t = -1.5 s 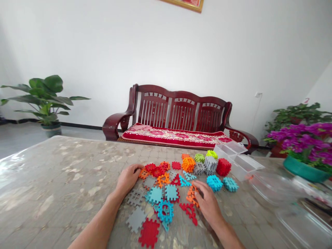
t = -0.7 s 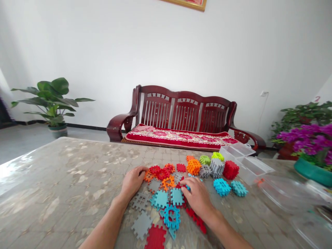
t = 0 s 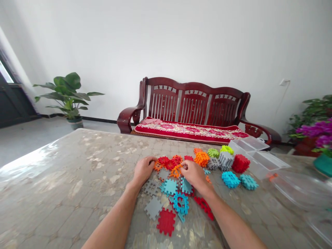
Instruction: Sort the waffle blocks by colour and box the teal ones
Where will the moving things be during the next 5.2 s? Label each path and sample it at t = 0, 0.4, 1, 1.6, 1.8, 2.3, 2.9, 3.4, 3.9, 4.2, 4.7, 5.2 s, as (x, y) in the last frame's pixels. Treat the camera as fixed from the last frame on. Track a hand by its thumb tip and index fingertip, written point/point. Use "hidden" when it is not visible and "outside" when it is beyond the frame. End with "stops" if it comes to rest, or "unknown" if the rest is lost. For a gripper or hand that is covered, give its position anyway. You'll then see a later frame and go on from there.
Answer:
orange square frame block: (176, 170) (197, 164) (197, 180) (204, 165) (206, 157) (200, 157) (203, 155) (203, 155) hidden hidden hidden hidden
orange square frame block: (175, 174) (175, 174) (175, 174) (175, 174) (175, 174) (175, 174) (173, 172) (184, 164) (203, 154) stops
orange triangle block: (208, 180) (208, 180) (208, 180) (208, 180) (208, 180) (208, 180) (208, 180) (208, 180) (208, 180) (208, 180) (206, 191) (189, 183)
red triangle block: (204, 205) (204, 205) (204, 205) (204, 205) (204, 205) (204, 205) (204, 205) (204, 205) (204, 205) (204, 205) (200, 203) (190, 197)
right hand: (184, 169)/(181, 167) (201, 164)/(198, 161) (198, 187)/(195, 170) (204, 172)/(202, 157) (206, 161)/(206, 148) (199, 160)/(196, 152) (179, 175)/(177, 166) (191, 168)/(186, 158) (205, 154)/(209, 146) (206, 164)/(205, 159) (207, 204)/(199, 179) (194, 184)/(189, 177)

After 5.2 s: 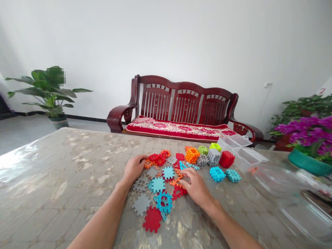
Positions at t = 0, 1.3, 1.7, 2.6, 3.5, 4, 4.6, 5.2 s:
teal solid square block: (169, 172) (182, 169) (182, 169) (234, 170) stops
teal solid square block: (158, 184) (158, 184) (158, 184) (158, 184) (158, 184) (158, 184) (158, 184) (180, 182)
bunch of blue square frame blocks: (164, 202) (164, 202) (164, 202) (164, 202) (164, 202) (164, 202) (164, 202) (190, 202)
grey solid square block: (141, 204) (141, 204) (141, 204) (141, 204) (141, 204) (141, 204) (144, 201) (157, 202)
red solid square block: (153, 219) (153, 219) (153, 219) (153, 219) (153, 219) (153, 219) (154, 221) (182, 216)
teal triangle block: (164, 216) (164, 216) (164, 216) (164, 216) (164, 216) (164, 216) (164, 216) (194, 214)
orange triangle block: (177, 179) (192, 185) stops
red triangle block: (179, 192) (194, 189) stops
left hand: (143, 161)/(149, 159) (143, 161)/(148, 159) (144, 160)/(148, 159) (144, 160)/(148, 158) (144, 160)/(148, 158) (147, 160)/(148, 156) (149, 211)/(151, 172) (183, 218)/(180, 185)
right hand: (183, 181)/(179, 174) (186, 173)/(182, 161) (181, 174)/(183, 162) (234, 171)/(240, 163) (232, 176)/(241, 169) (235, 176)/(236, 165) (202, 182)/(193, 176) (201, 181)/(193, 176)

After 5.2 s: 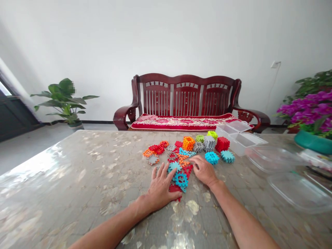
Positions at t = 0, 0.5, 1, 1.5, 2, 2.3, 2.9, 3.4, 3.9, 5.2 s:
teal solid square block: (175, 167) (175, 167) (175, 167) (175, 168) (188, 160) (190, 160) (215, 148) (227, 153) stops
grey solid square block: (155, 182) (165, 183) stops
left hand: (179, 195)/(176, 169) (151, 153)/(146, 148) (155, 155)/(155, 150) (150, 154)/(151, 150) stops
right hand: (196, 165)/(189, 162) (196, 165)/(189, 163) (190, 165)/(184, 160) (181, 172)/(173, 162) (193, 165)/(186, 152) (188, 162)/(191, 151) (212, 151)/(221, 142) (223, 154)/(236, 148) (224, 155)/(235, 149) (177, 171)/(169, 165)

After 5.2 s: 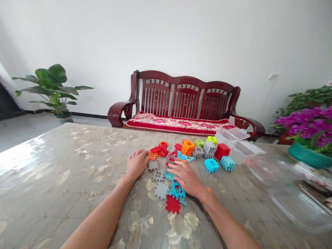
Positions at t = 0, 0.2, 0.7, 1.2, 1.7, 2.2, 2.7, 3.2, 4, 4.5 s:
teal solid square block: (170, 176) (169, 176) (174, 175) (185, 174) (185, 174) (211, 152) (230, 161) stops
right hand: (176, 177)/(167, 171) (176, 177)/(164, 170) (179, 179)/(168, 167) (196, 175)/(185, 168) (189, 180)/(184, 168) (211, 157)/(216, 151) (230, 160)/(239, 157) (207, 159)/(205, 155) (176, 169)/(172, 160) (177, 163)/(175, 163)

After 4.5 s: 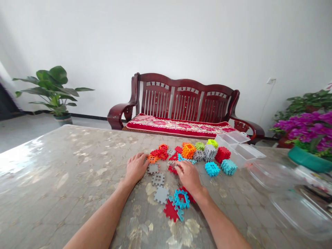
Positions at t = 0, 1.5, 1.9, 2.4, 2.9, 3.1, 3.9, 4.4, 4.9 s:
grey square frame block: (174, 164) (201, 155) stops
right hand: (177, 166)/(175, 167) (200, 157)/(207, 153) (200, 157)/(206, 154) (200, 157)/(203, 158) (199, 161)/(198, 162) (199, 161)/(198, 158) (192, 166)/(188, 161) (192, 168)/(187, 160) (188, 167)/(183, 163)

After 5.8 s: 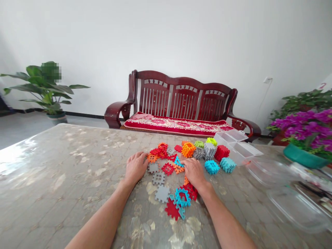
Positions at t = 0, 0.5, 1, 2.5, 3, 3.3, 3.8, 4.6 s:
bunch of blue square frame blocks: (183, 197) (183, 197) (182, 187) (181, 162) (180, 163) (181, 162) (212, 163) (212, 165)
right hand: (185, 165)/(180, 164) (183, 191)/(175, 178) (185, 199)/(172, 182) (186, 166)/(184, 159) (181, 167)/(182, 158) (181, 167)/(183, 157) (212, 164)/(217, 156) (177, 180)/(178, 167)

